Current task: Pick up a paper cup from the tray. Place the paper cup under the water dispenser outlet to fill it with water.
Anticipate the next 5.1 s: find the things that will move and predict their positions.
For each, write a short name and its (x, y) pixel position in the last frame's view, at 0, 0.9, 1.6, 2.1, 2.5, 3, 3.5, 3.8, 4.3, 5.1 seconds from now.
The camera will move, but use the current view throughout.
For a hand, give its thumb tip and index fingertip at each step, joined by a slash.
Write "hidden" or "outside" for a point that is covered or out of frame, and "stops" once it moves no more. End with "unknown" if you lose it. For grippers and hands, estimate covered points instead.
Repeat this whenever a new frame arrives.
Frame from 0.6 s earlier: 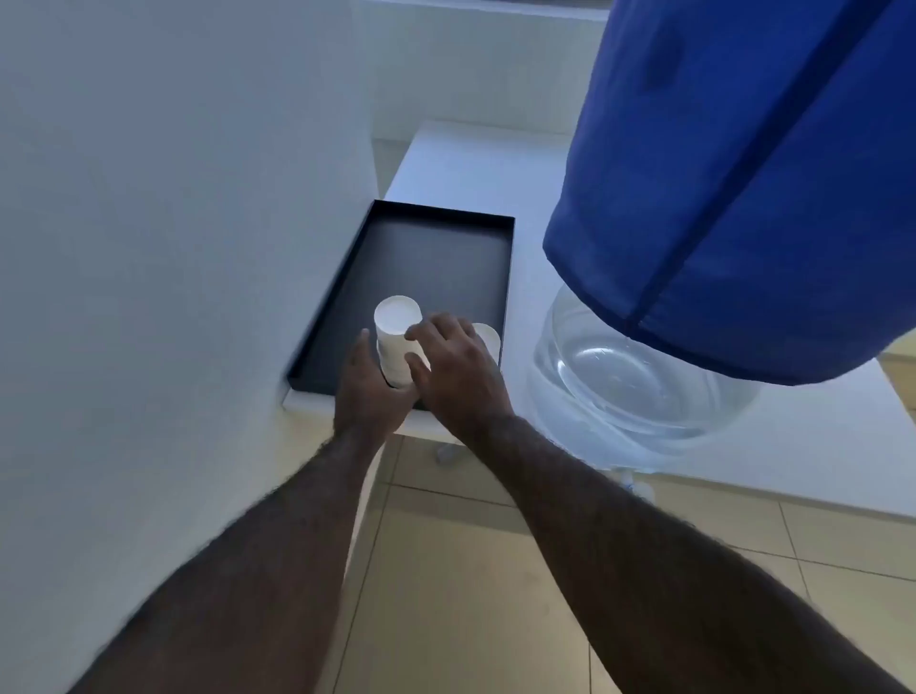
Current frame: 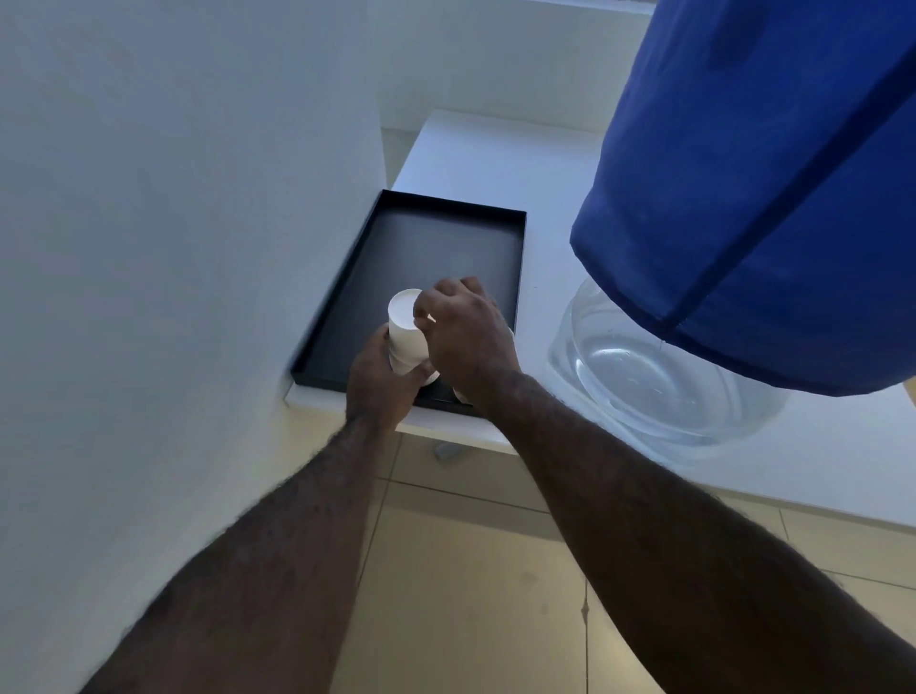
white paper cup: (409, 319) (445, 268) (493, 299) (530, 417) (581, 520) (634, 554) (648, 547) (650, 529) (643, 517) (646, 518)
left hand: (438, 364)/(406, 323) (431, 364)/(377, 317) (507, 307)/(455, 254) (545, 446)/(518, 372) (596, 552)/(583, 474) (647, 591)/(634, 508) (663, 554)/(645, 482) (664, 536)/(661, 494) (681, 494)/(665, 480) (682, 494)/(666, 478)
right hand: (425, 319)/(422, 311) (473, 259)/(476, 258) (517, 332)/(508, 326) (542, 466)/(557, 419) (599, 528)/(563, 512) (629, 573)/(623, 533) (660, 564)/(634, 545) (661, 546)/(628, 525) (655, 531)/(625, 518) (658, 535)/(623, 519)

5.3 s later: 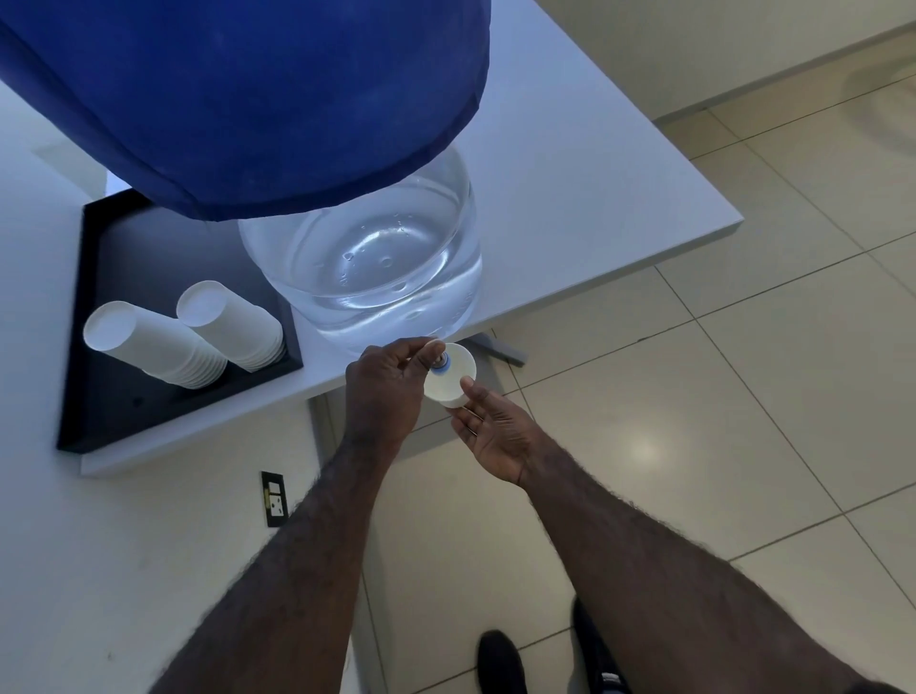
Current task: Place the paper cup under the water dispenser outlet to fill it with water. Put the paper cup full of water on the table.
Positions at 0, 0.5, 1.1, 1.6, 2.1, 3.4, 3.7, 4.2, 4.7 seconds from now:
white paper cup: (449, 375) (450, 373) (449, 375) (449, 377) (453, 377) (539, 325) (552, 275) (532, 264) (533, 258)
left hand: (435, 342)/(431, 335) (437, 342)/(431, 336) (434, 341)/(429, 334) (437, 342)/(429, 337) (440, 374)/(439, 345) (453, 386)/(448, 364) (453, 385)/(447, 364) (452, 385)/(446, 366) (453, 377)/(448, 365)
right hand: (460, 383)/(450, 383) (459, 380)/(448, 382) (458, 381)/(448, 383) (459, 386)/(450, 386) (459, 384)/(447, 385) (558, 331)/(547, 330) (566, 273)/(562, 289) (541, 256)/(548, 280) (536, 258)/(547, 277)

